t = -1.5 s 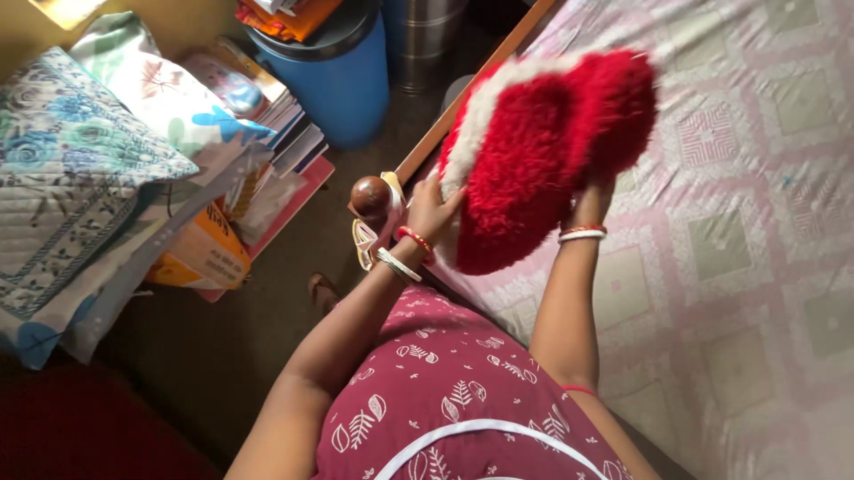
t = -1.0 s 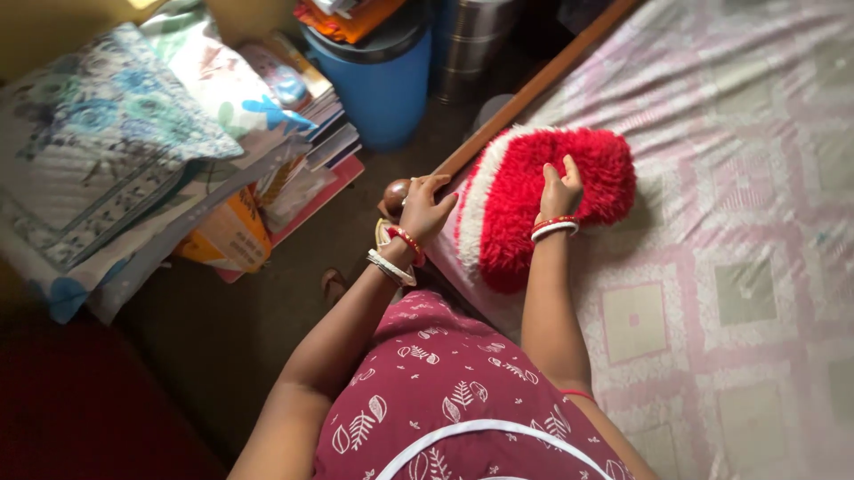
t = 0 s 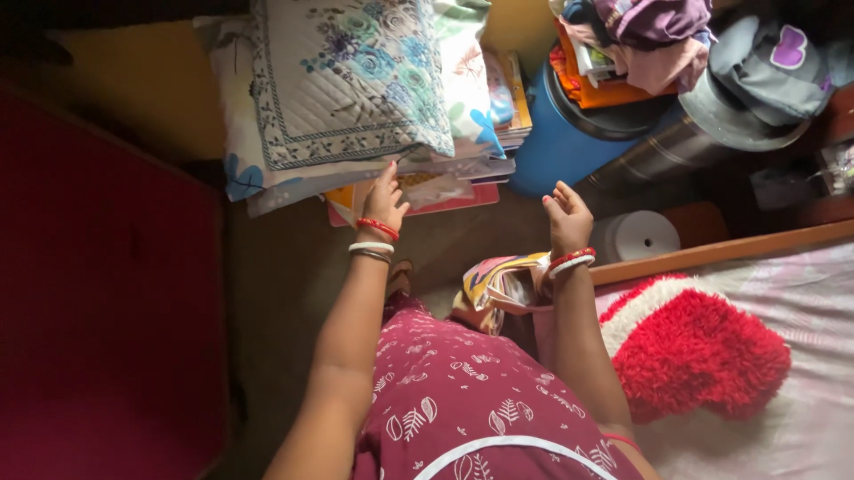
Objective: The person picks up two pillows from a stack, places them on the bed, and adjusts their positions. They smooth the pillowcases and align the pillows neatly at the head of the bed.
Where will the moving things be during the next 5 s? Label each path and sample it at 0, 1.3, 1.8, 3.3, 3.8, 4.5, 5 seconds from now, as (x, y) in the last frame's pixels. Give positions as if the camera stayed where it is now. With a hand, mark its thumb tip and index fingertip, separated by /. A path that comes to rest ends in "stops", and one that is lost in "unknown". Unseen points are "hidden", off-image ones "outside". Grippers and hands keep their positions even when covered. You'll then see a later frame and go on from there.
quilted blue floral cushion: (350, 73) (431, 103) (664, 248) (707, 417) stops
white pillow with leaf and flower print: (460, 87) (460, 87) (460, 87) (460, 87) (460, 87) (460, 87) outside
left hand: (393, 165)/(395, 167) (412, 116)/(415, 102) (652, 287)/(656, 282) (698, 270)/(706, 268) (556, 197)/(564, 196) (398, 143)/(404, 142) (283, 124)/(248, 125)
right hand: (545, 197)/(558, 182) (562, 203)/(564, 196) (746, 322)/(723, 284) (693, 300)/(688, 292) (605, 235)/(599, 229) (476, 154)/(469, 152) (467, 127)/(478, 127)

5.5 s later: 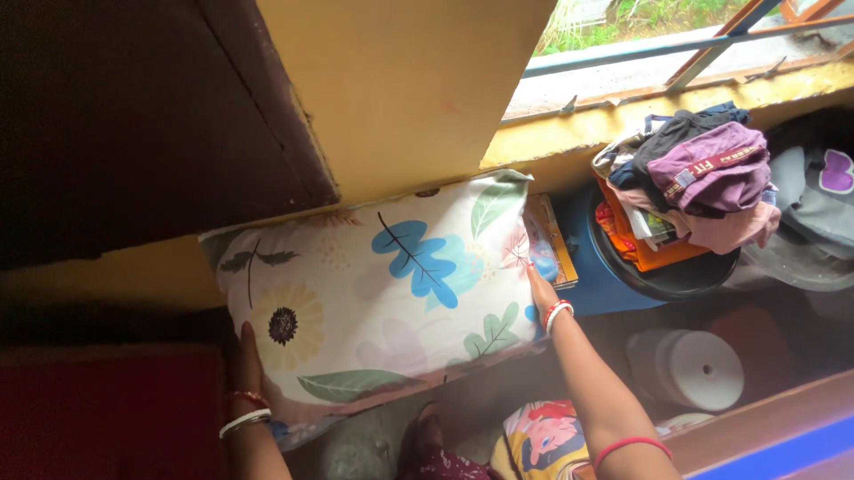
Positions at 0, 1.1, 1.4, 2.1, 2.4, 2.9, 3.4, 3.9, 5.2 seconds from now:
white pillow with leaf and flower print: (380, 300) (434, 322) (600, 421) outside outside outside stops
gray pillow with pink flower print: (342, 295) (342, 295) (342, 295) (342, 295) (342, 295) (342, 295) (342, 295) (342, 295) (411, 233)
left hand: (247, 322)/(225, 324) (305, 346)/(291, 324) (445, 373)/(435, 337) outside outside outside (639, 469)/(631, 430) (542, 345)/(535, 323) unknown
right hand: (531, 263)/(526, 272) (605, 329)/(609, 337) outside outside outside outside outside (597, 366)/(599, 352) (523, 264)/(528, 272)

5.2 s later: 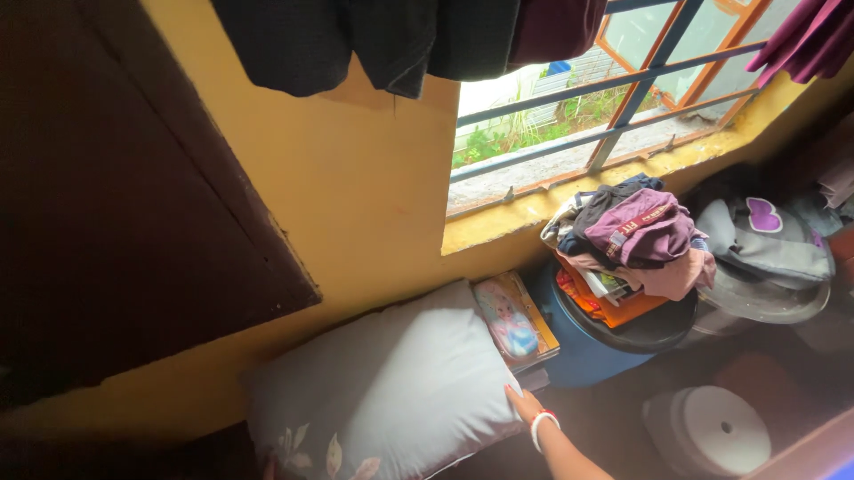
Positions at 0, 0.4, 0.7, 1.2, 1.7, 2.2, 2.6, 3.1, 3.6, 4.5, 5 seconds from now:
gray pillow with pink flower print: (384, 393) (386, 393) (392, 389) (525, 442) outside outside outside outside outside outside outside
right hand: (504, 384)/(512, 389) (495, 358)/(500, 364) (517, 338)/(520, 337) (728, 434)/(722, 460) outside outside outside outside unknown

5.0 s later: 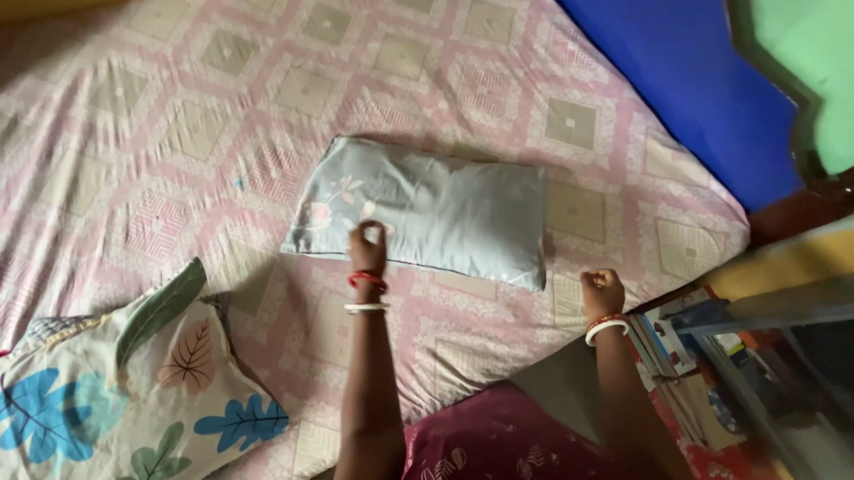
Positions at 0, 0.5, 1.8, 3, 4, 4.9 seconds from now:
gray pillow with pink flower print: (427, 213) (427, 213) (417, 145) (466, 207) (480, 217) (474, 221)
left hand: (382, 226)/(375, 222) (495, 263)/(484, 261) (460, 255)/(469, 253) (439, 280)/(433, 258) (455, 269)/(448, 272) (427, 217)/(397, 224)
right hand: (583, 271)/(591, 274) (538, 253)/(548, 249) (541, 115)/(527, 73) (460, 263)/(450, 261) (452, 233)/(447, 228) (478, 252)/(475, 248)

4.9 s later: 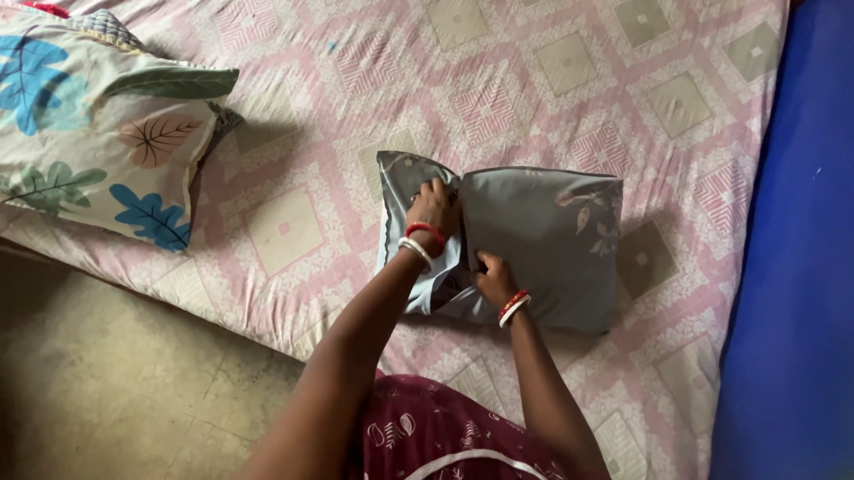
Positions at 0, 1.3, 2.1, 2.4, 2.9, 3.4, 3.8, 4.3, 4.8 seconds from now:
gray pillow with pink flower print: (500, 244) (501, 255) (495, 254) (495, 250) (496, 247) (484, 240) (480, 238) (476, 235) (476, 246)
left hand: (467, 205)/(438, 185) (444, 213)/(444, 213) (443, 208)/(435, 196) (461, 248)/(458, 215) (441, 249)/(435, 241) (416, 255)/(395, 232) (414, 246)/(414, 240) (407, 239)/(411, 238) (409, 256)/(401, 253)
right hand: (477, 271)/(479, 266) (477, 228)/(463, 224) (485, 212)/(479, 218) (467, 211)/(470, 218) (458, 213)/(458, 220) (436, 256)/(443, 251) (413, 278)/(416, 274) (414, 289)/(414, 289) (415, 252)/(406, 258)

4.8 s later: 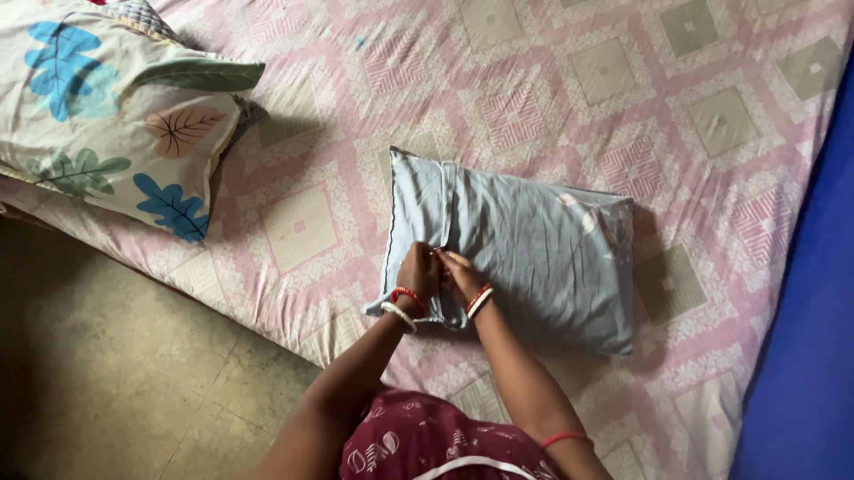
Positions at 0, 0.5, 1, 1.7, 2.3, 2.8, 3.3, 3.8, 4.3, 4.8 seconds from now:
gray pillow with pink flower print: (507, 251) (508, 250) (506, 246) (505, 242) (525, 248) (568, 261) (617, 176) (636, 240) (546, 268) (546, 268)
left hand: (438, 255)/(430, 251) (450, 274)/(443, 268) (447, 292)/(444, 283) (446, 307)/(447, 284) (406, 287)/(405, 298) (473, 221)/(475, 233) (656, 194)/(664, 173) (512, 263)/(513, 260) (500, 275)/(497, 272) (455, 292)/(450, 283)
right hand: (444, 251)/(434, 256) (457, 187)/(458, 186) (460, 182)/(462, 176) (454, 272)/(452, 247) (537, 343)/(553, 305) (588, 302)/(616, 283) (630, 283)/(644, 270) (657, 268)/(671, 250) (549, 284)/(573, 269) (559, 340)/(577, 331)

